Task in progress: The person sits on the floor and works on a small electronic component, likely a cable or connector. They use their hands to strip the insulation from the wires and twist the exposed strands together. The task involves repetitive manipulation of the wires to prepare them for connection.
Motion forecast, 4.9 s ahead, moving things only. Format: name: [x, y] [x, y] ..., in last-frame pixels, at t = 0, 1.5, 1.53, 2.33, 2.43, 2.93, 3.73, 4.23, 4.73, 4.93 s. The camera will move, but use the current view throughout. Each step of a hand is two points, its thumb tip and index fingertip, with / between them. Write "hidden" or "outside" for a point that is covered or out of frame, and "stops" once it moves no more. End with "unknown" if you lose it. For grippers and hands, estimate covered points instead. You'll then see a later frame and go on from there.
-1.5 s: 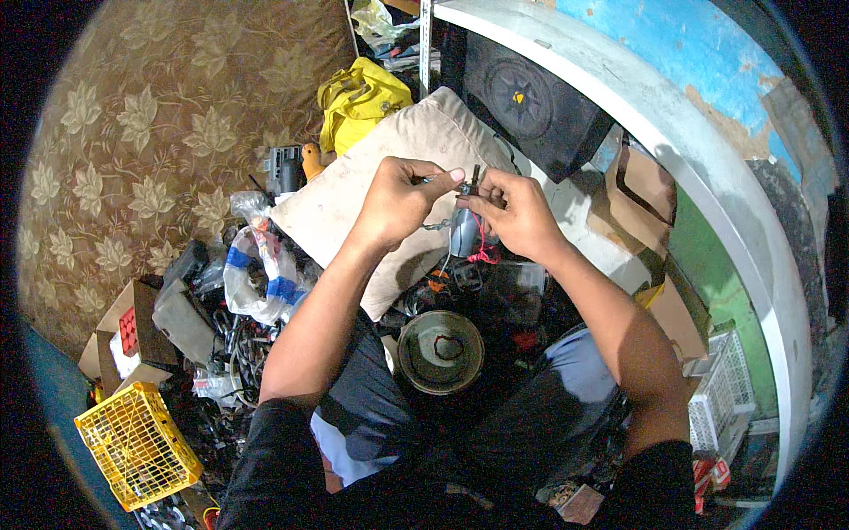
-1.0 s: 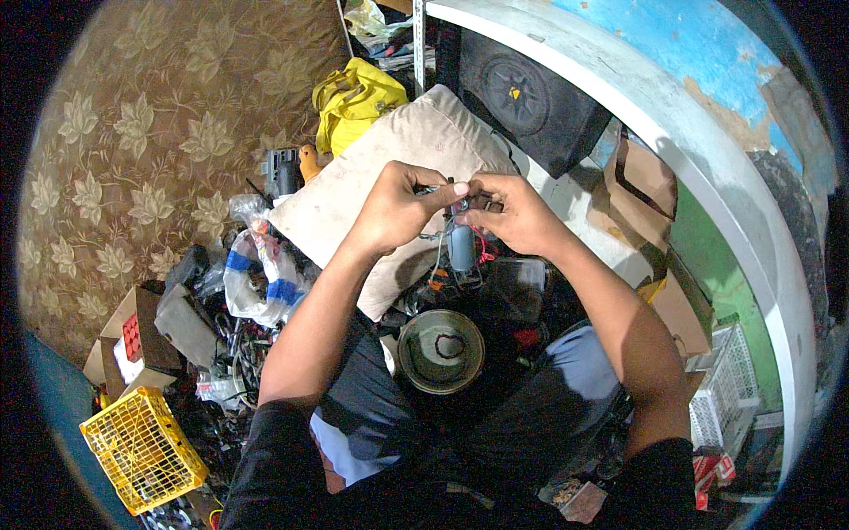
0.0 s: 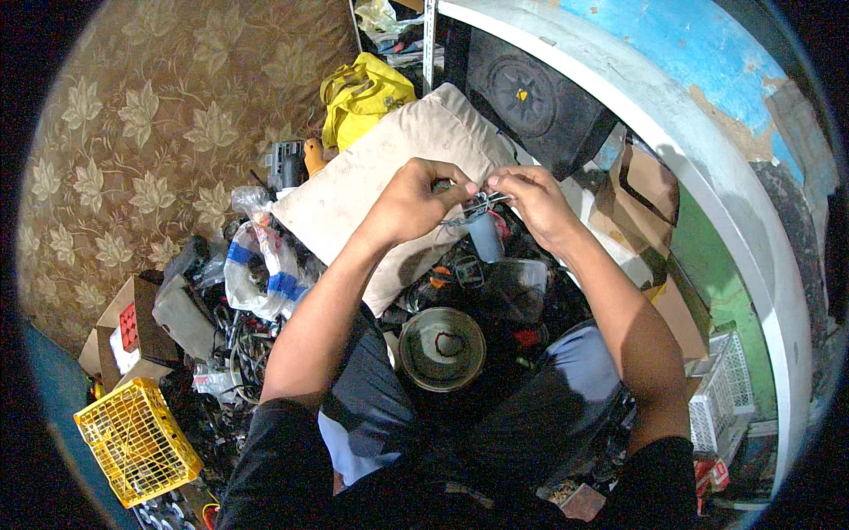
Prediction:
small grey cylindrical component with twisted wire loop and red lead: [480, 223] [392, 183] [396, 182] [459, 216] [464, 216] [478, 215] [469, 231] [476, 210] [471, 222] [466, 210]
left hand: [476, 190]/[469, 196] [388, 151]/[381, 155] [391, 153]/[384, 156] [463, 171]/[455, 179] [466, 171]/[457, 180] [488, 181]/[481, 185] [478, 191]/[469, 194] [481, 190]/[472, 195] [476, 196]/[474, 185] [474, 195]/[479, 178]
right hand: [493, 178]/[489, 194] [538, 230]/[541, 229] [535, 243]/[535, 241] [470, 205]/[466, 200] [472, 205]/[471, 194] [480, 192]/[483, 176] [476, 212]/[480, 195] [476, 208]/[480, 184] [485, 199]/[484, 176] [486, 187]/[485, 173]

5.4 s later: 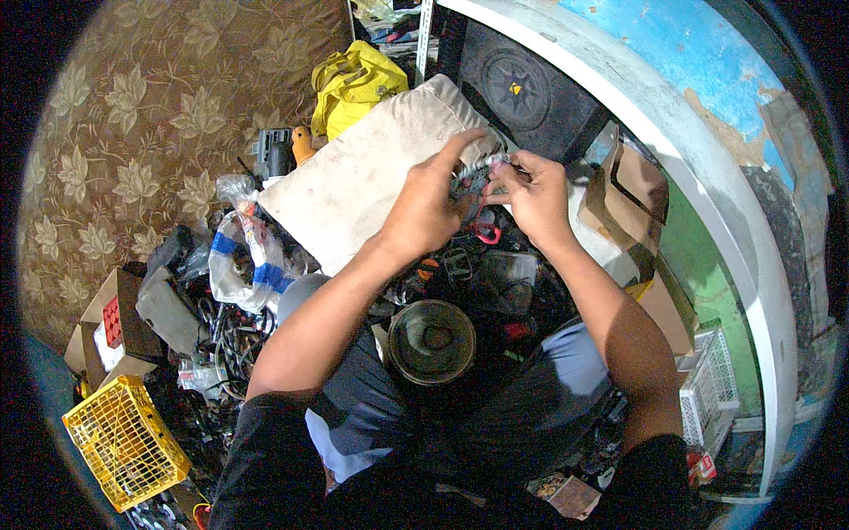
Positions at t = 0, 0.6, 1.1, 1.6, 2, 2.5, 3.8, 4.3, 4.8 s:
small grey cylindrical component with twisted wire loop and red lead: [472, 193] [468, 203] [467, 208] [468, 225] [477, 220] [454, 229] [464, 192] [470, 198] [453, 214]
left hand: [470, 191]/[480, 142] [454, 159]/[451, 128] [455, 171]/[445, 151] [470, 178]/[451, 165] [476, 164]/[461, 181] [472, 191]/[455, 190] [452, 162]/[446, 166] [446, 146]/[438, 152] [442, 160]/[437, 166]
right hand: [491, 163]/[488, 168] [480, 173]/[482, 188] [477, 178]/[474, 191] [467, 198]/[472, 195] [486, 187]/[488, 187] [476, 216]/[466, 209] [590, 148]/[581, 145] [633, 139]/[616, 123] [605, 161]/[600, 145]

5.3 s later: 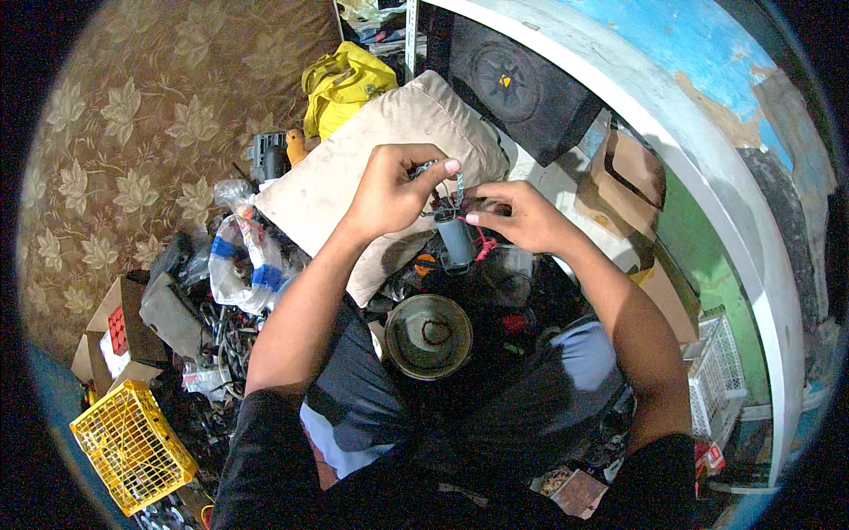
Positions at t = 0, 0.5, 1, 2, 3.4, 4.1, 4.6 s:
small grey cylindrical component with twisted wire loop and red lead: [452, 228] [457, 231] [451, 214] [440, 207] [457, 229] [436, 211] [415, 207]
left hand: [452, 167]/[446, 177] [465, 166]/[461, 183] [442, 141]/[442, 162] [443, 142]/[442, 163] [455, 155]/[448, 173] [420, 137]/[414, 152] [421, 145]/[412, 159]
right hand: [471, 219]/[461, 202] [470, 215]/[464, 203] [485, 186]/[489, 178] [448, 196]/[444, 198] [485, 190]/[503, 193] [537, 164]/[534, 175] [497, 198]/[490, 194]

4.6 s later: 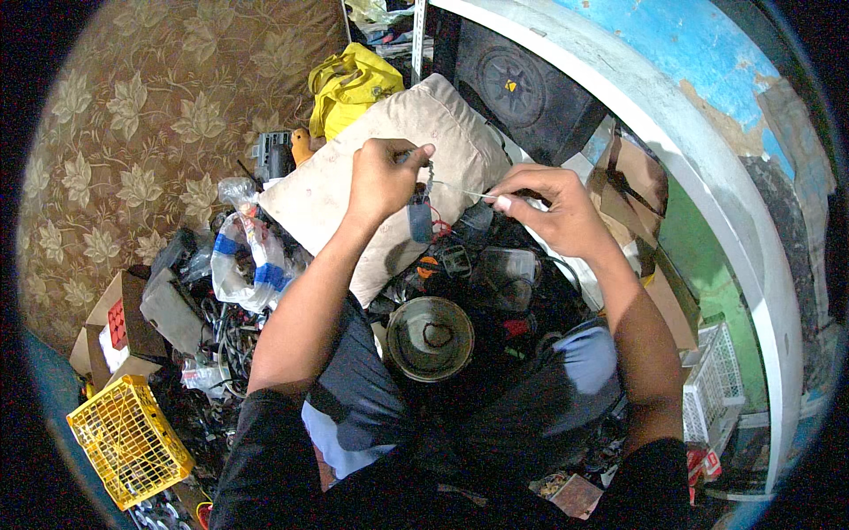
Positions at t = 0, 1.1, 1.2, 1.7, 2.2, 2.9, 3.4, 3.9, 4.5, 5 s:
small grey cylindrical component with twisted wire loop and red lead: [421, 209] [446, 225] [438, 224] [440, 228] [446, 231] [437, 226] [448, 233] [456, 240] [465, 243] [456, 219]
left hand: [428, 149]/[418, 162] [454, 157]/[443, 179] [450, 155]/[439, 176] [455, 160]/[443, 180] [461, 163]/[450, 184] [456, 159]/[447, 181] [461, 164]/[454, 186] [470, 173]/[460, 193] [485, 194]/[473, 202] [475, 173]/[470, 176]
right hand: [502, 203]/[495, 199] [495, 201]/[467, 174] [499, 197]/[474, 169] [493, 196]/[470, 176] [473, 224]/[453, 214] [477, 217]/[460, 206] [477, 217]/[461, 206] [474, 209]/[470, 203] [473, 200]/[479, 175] [500, 168]/[491, 151]

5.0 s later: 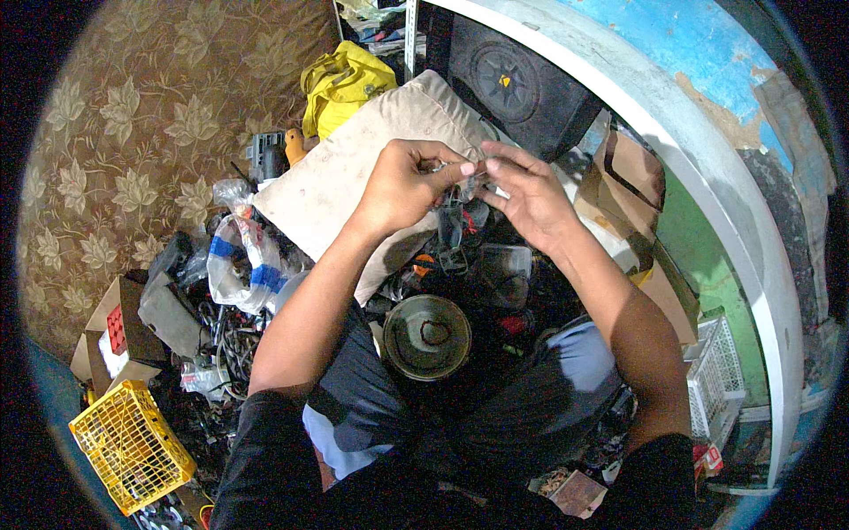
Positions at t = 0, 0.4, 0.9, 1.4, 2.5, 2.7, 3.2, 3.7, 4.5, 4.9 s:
small grey cylindrical component with twisted wire loop and red lead: [450, 217] [425, 234] [409, 207] [411, 205] [438, 227] [440, 225] [448, 227] [446, 228] [443, 233] [448, 238]
left hand: [469, 170]/[464, 173] [438, 188]/[433, 186] [409, 150]/[401, 158] [410, 146]/[402, 158] [462, 183]/[456, 179] [463, 184]/[457, 182] [468, 186]/[462, 185] [459, 181]/[454, 185] [460, 189]/[455, 194] [459, 167]/[461, 160]
right hand: [494, 164]/[485, 147] [587, 123]/[577, 106] [503, 178]/[495, 173] [494, 208]/[503, 200] [449, 201]/[458, 183] [447, 199]/[448, 175] [495, 155]/[488, 143] [626, 120]/[629, 119] [497, 183]/[496, 166] [457, 195]/[456, 193]

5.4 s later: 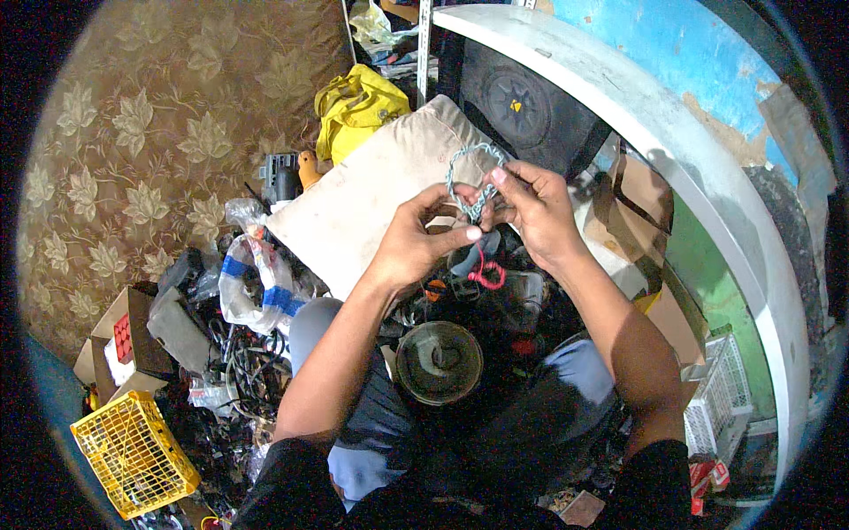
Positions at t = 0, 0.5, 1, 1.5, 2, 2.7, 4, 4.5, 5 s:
small grey cylindrical component with twisted wire loop and red lead: [474, 219] [468, 221] [451, 221] [465, 249] [444, 234] [447, 235] [480, 236] [472, 243] [475, 246]
left hand: [477, 233]/[473, 205] [466, 219]/[466, 210] [443, 204]/[439, 203] [474, 224]/[480, 235] [452, 203]/[455, 206] [465, 214]/[464, 199] [489, 237]/[484, 205] [481, 231]/[483, 200] [469, 211]/[482, 217]
right hand: [496, 173]/[482, 181] [486, 191]/[491, 192] [519, 194]/[520, 184] [550, 175]/[552, 169] [510, 215]/[506, 209] [489, 224]/[484, 215] [494, 209]/[490, 205] [496, 211]/[489, 207] [514, 194]/[500, 214]

